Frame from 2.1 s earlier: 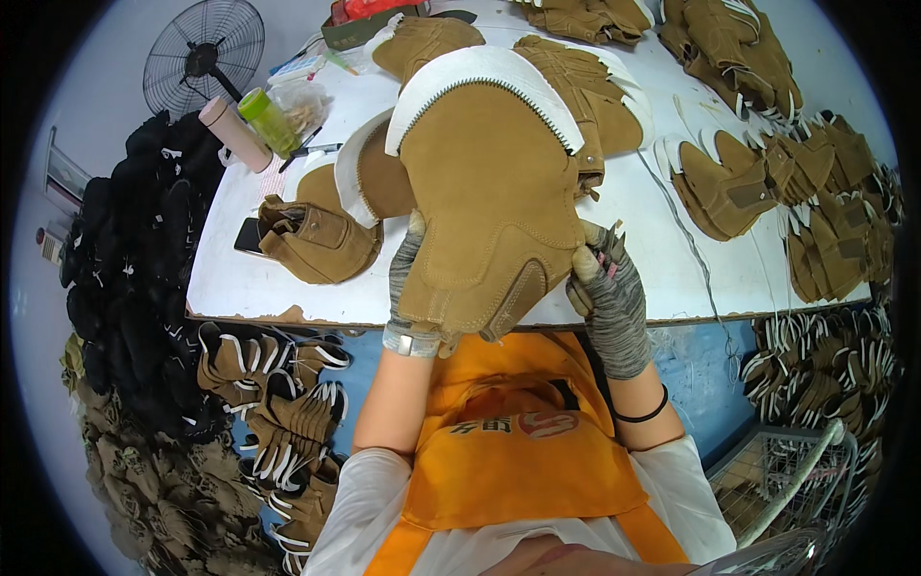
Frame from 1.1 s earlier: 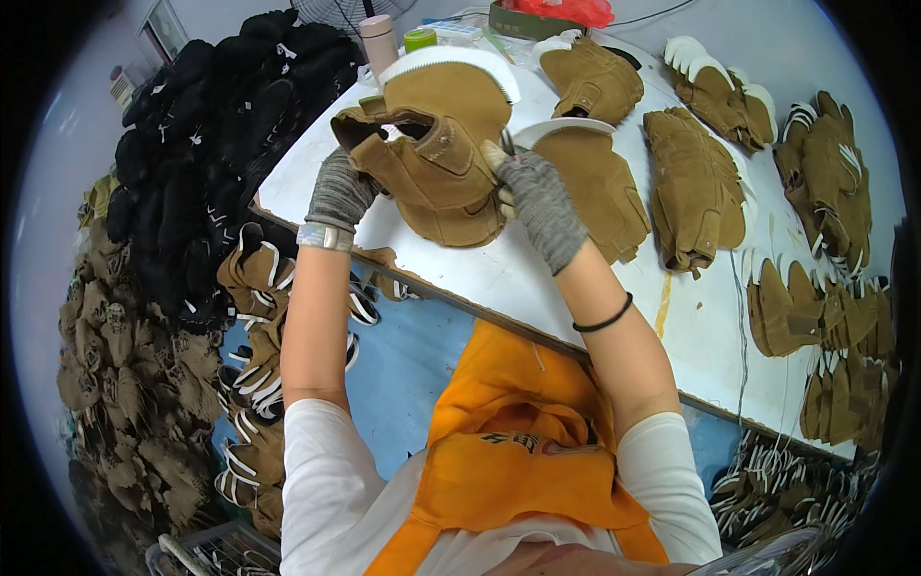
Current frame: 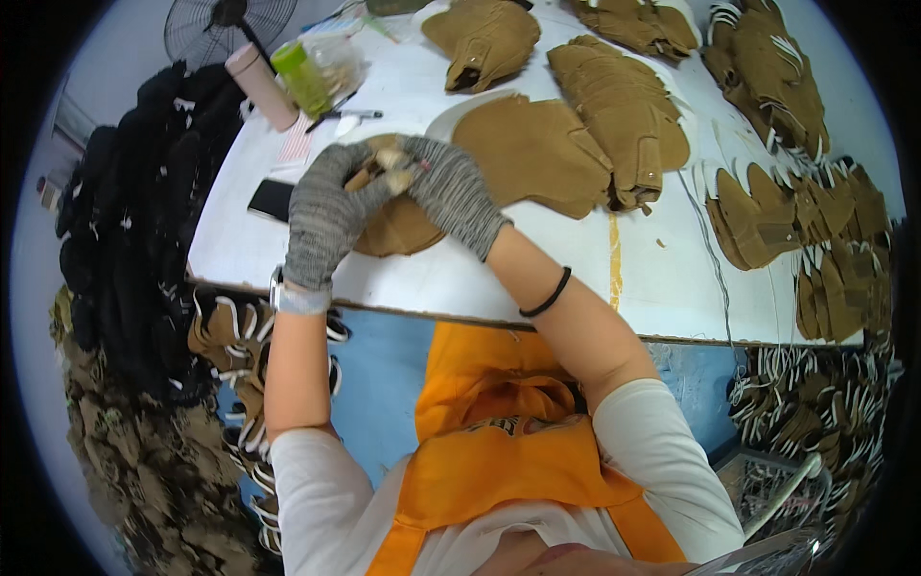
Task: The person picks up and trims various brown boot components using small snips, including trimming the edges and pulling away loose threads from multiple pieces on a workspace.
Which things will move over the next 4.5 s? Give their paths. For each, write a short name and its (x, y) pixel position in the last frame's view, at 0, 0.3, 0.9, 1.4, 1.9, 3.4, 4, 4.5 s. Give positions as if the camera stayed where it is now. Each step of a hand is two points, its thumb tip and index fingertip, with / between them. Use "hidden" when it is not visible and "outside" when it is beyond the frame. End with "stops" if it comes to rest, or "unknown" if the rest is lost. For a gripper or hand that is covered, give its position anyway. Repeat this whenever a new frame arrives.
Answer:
brown boot upper with white toe edge: (389, 209) (383, 183) stops
brown boot upper with white toe edge: (525, 150) (525, 150) (523, 159) (543, 154) (626, 196) (618, 215) (600, 204) (615, 273)
small pink thread snips: hidden hidden (591, 167) (598, 173) (661, 257) hidden hidden (604, 260)
left hand: (400, 181)/(377, 157) (377, 196)/(353, 165) (499, 319)/(501, 277) (500, 209)/(489, 192) (496, 254)/(509, 194) (481, 224)/(494, 195) (610, 270)/(607, 217) (590, 253)/(579, 236)
right hand: (393, 163)/(394, 152) (535, 146)/(537, 122) (582, 176)/(591, 154) (581, 183)/(601, 190) (640, 253)/(622, 269) (616, 261)/(630, 233) (594, 251)/(588, 247) (593, 251)/(592, 244)

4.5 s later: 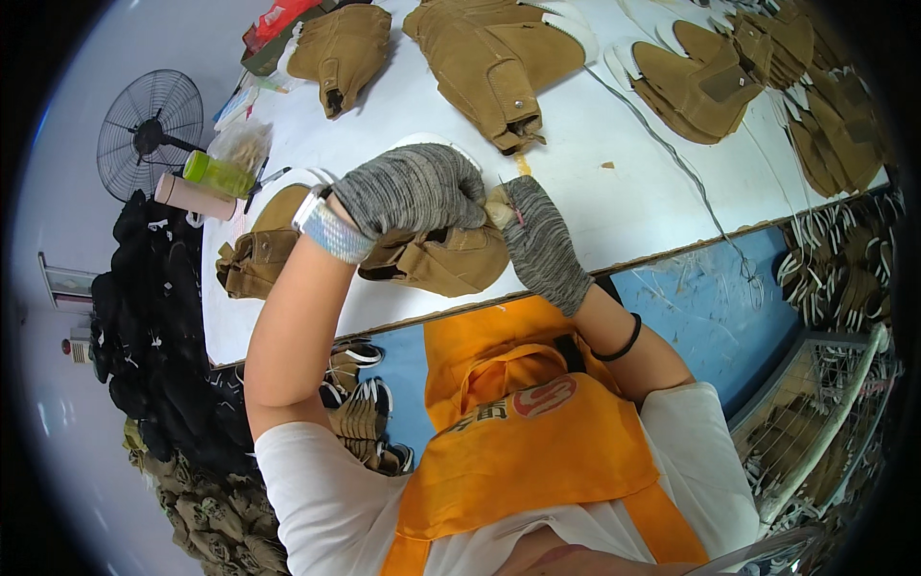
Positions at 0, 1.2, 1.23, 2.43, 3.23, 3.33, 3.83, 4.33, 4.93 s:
brown boot upper with white toe edge: (439, 248) (434, 252) (434, 251) (446, 242) (393, 233) (391, 232) (392, 243) (350, 203) (381, 226)
small pink thread snips: (512, 209) (489, 248) (488, 246) (513, 215) (461, 217) (447, 221) (438, 175) (455, 232) (428, 136)
left hand: (475, 216)/(466, 200) (484, 216)/(488, 198) (485, 217)/(488, 199) (475, 180)/(481, 159) (422, 307)/(378, 280) (425, 290)/(391, 270) (450, 303)/(436, 301) (376, 270)/(436, 280) (410, 293)/(423, 284)
right hand: (491, 207)/(495, 198) (500, 273)/(505, 267) (500, 269)/(507, 267) (516, 244)/(515, 242) (434, 240)/(434, 206) (429, 245)/(424, 218) (411, 203)/(448, 214) (416, 248)/(428, 233) (388, 159)/(409, 139)

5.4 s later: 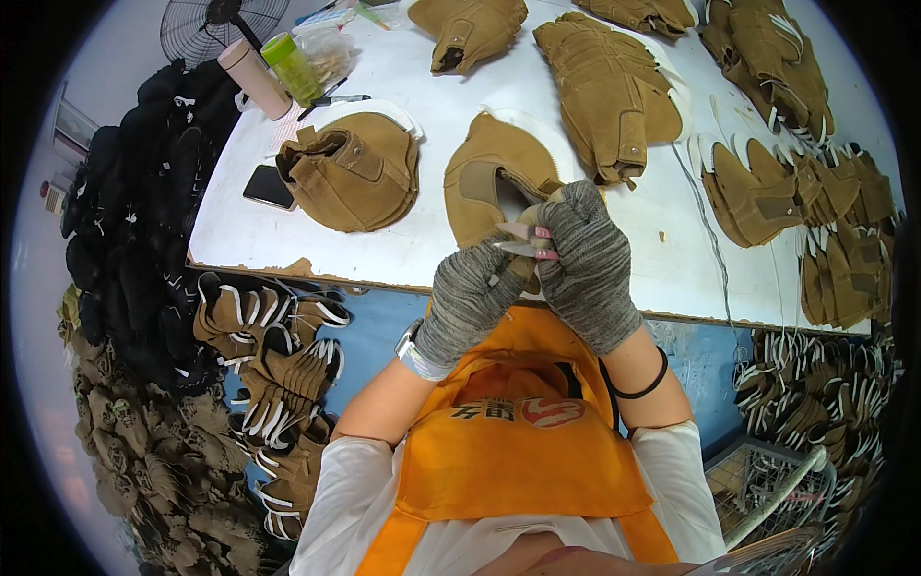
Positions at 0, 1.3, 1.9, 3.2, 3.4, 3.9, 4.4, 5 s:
brown boot upper with white toe edge: (498, 180) (512, 194) (511, 188) (519, 205) (516, 197) (518, 199) (512, 180) (545, 191)
small pink thread snips: (527, 240) (537, 259) (540, 252) (591, 230) (541, 234) (632, 215) (573, 252) (669, 221)
left hand: (529, 262)/(525, 249) (531, 282)/(534, 271) (524, 275)/(533, 270) (419, 217)/(445, 253) (461, 243)/(473, 252) (508, 242)/(516, 202) (537, 236)/(520, 212) (574, 257)/(556, 213)
right hand: (536, 245)/(535, 214) (551, 279)/(556, 246) (552, 266)/(558, 247) (544, 234)/(556, 197) (526, 242)/(537, 212) (586, 211)/(601, 176) (571, 262)/(576, 231) (646, 228)/(631, 202)

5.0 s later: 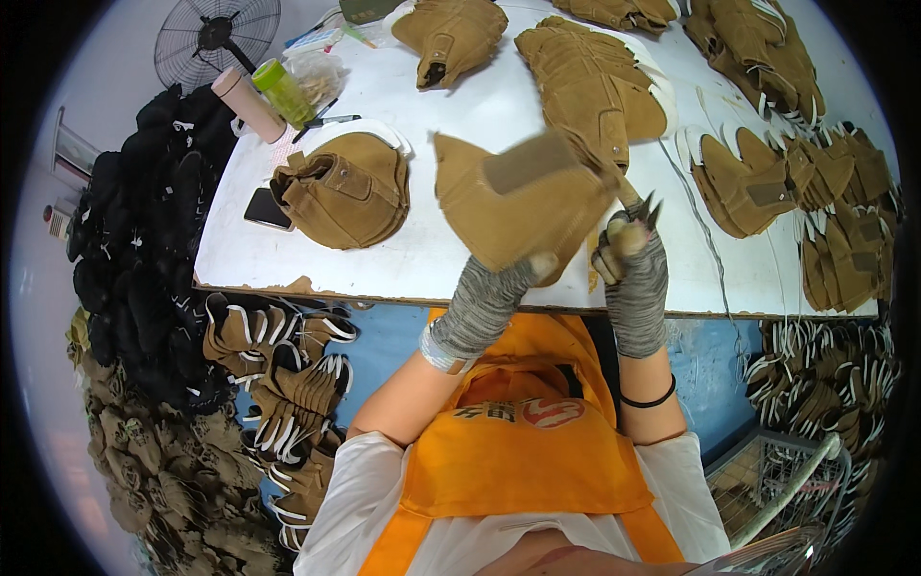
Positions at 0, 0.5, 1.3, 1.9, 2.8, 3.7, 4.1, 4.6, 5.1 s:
brown boot upper with white toe edge: (521, 199) (507, 181) (435, 216) (286, 162) (330, 177) (339, 170) (333, 151) (338, 147) (329, 156)
brown boot upper with white toe edge: (449, 37) (449, 37) (449, 37) (449, 37) (449, 37) (449, 37) (449, 37) (380, 2) (383, 15)
small pink thread snips: (646, 216) (646, 246) (542, 180) (348, 99) (389, 134) (385, 130) hidden hidden hidden
left hand: (553, 261)/(535, 219) (460, 209)/(494, 183) (393, 293)/(418, 213) (277, 187)/(277, 173) (300, 163)/(299, 146) (376, 191)/(316, 134) (350, 177)/(294, 134) (345, 174)/(288, 142) (338, 181)/(287, 148)
right hand: (623, 226)/(607, 202) (608, 259)/(604, 224) (537, 189)/(524, 199) (331, 112)/(342, 131) (369, 146)/(382, 147) (359, 140)/(363, 143) (441, 68)/(452, 51) (435, 31)/(437, 23) (467, 33)/(475, 28)

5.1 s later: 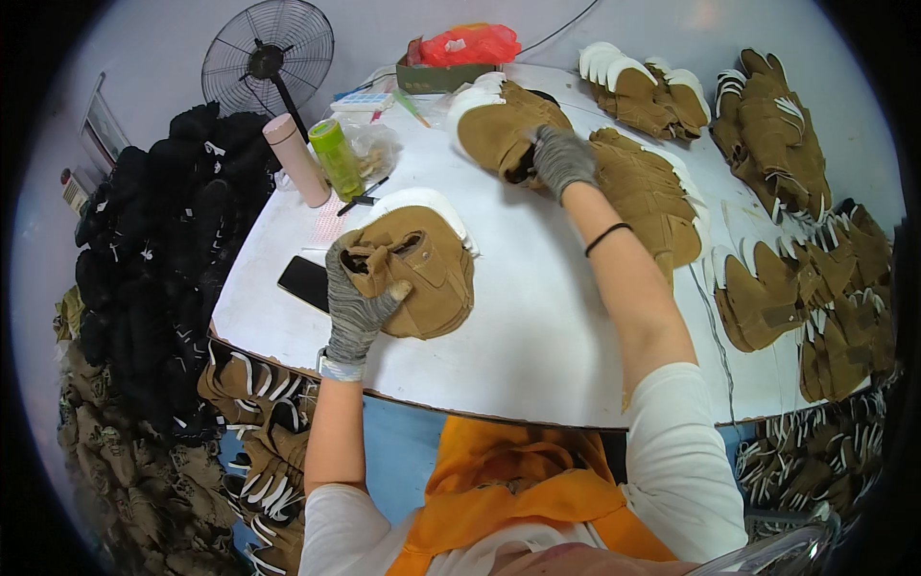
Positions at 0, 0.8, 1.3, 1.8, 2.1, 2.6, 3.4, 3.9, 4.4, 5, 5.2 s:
brown boot upper with white toe edge: (413, 266) (468, 316) stops
brown boot upper with white toe edge: (499, 130) (590, 301) (610, 322) (561, 340) (547, 347) (538, 353) (535, 368) (537, 368) (546, 362) (560, 355) (555, 359)
small pink thread snips: hidden (670, 306) (647, 330) (617, 358) (612, 377) (604, 400) (628, 396) (618, 410) (606, 413) (627, 384) (694, 367)
left hand: (411, 288)/(354, 235) (573, 342)/(573, 300) (607, 374)/(593, 336) (594, 385)/(582, 359) (589, 395)/(575, 367) (582, 402)/(570, 377) (588, 409)/(578, 384) (589, 413)/(581, 387) (588, 411)/(580, 383) stops
right hand: (537, 141)/(542, 134) (648, 320)/(640, 303) (696, 364)/(711, 338) (620, 373)/(627, 360) (619, 386)/(623, 372) (613, 399)/(618, 382) (619, 410)/(628, 392) (619, 415)/(632, 388) (618, 410)/(625, 393) (643, 399)/(643, 372) (663, 377)/(677, 347)

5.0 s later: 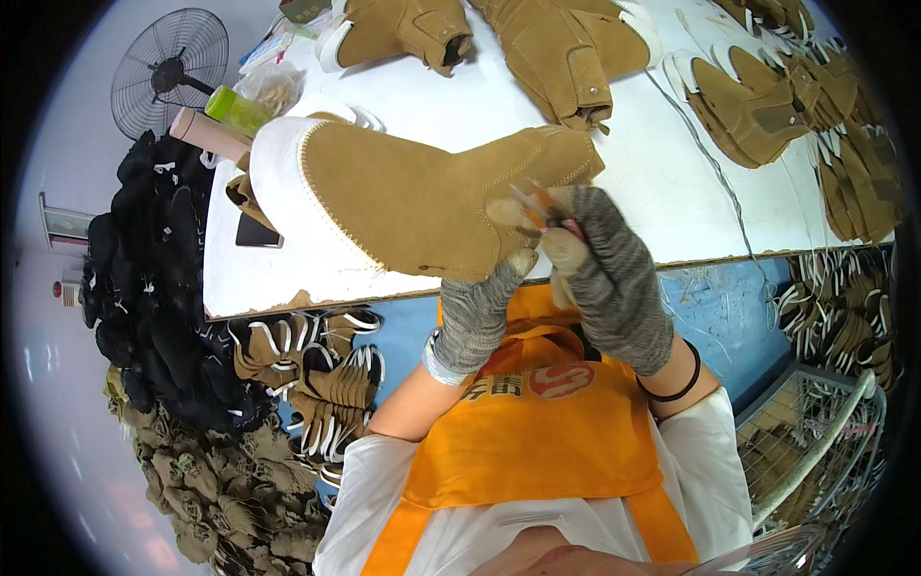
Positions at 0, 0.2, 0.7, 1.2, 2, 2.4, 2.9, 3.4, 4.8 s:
brown boot upper with white toe edge: (420, 197) (418, 203) (434, 187) (427, 193) (456, 159) (471, 168) (508, 176) (521, 185) (495, 175)
small pink thread snips: (547, 212) (649, 175) (609, 210) (571, 243) hidden hidden (611, 219) (620, 140) (556, 248)
left hand: (530, 253)/(511, 217) (529, 255)/(509, 220) (526, 254)/(511, 226) (531, 261)/(520, 234) (471, 239)/(482, 194) (437, 232)/(462, 179) (461, 185)/(507, 173) (472, 192)/(506, 173) (520, 272)/(506, 257)
right hand: (575, 228)/(569, 192) (605, 196)/(615, 151) (617, 183)/(615, 150) (566, 226)/(559, 199) (632, 226)/(598, 184) (623, 218)/(608, 187) (586, 197)/(575, 157) (595, 162)/(578, 175) (532, 251)/(520, 243)

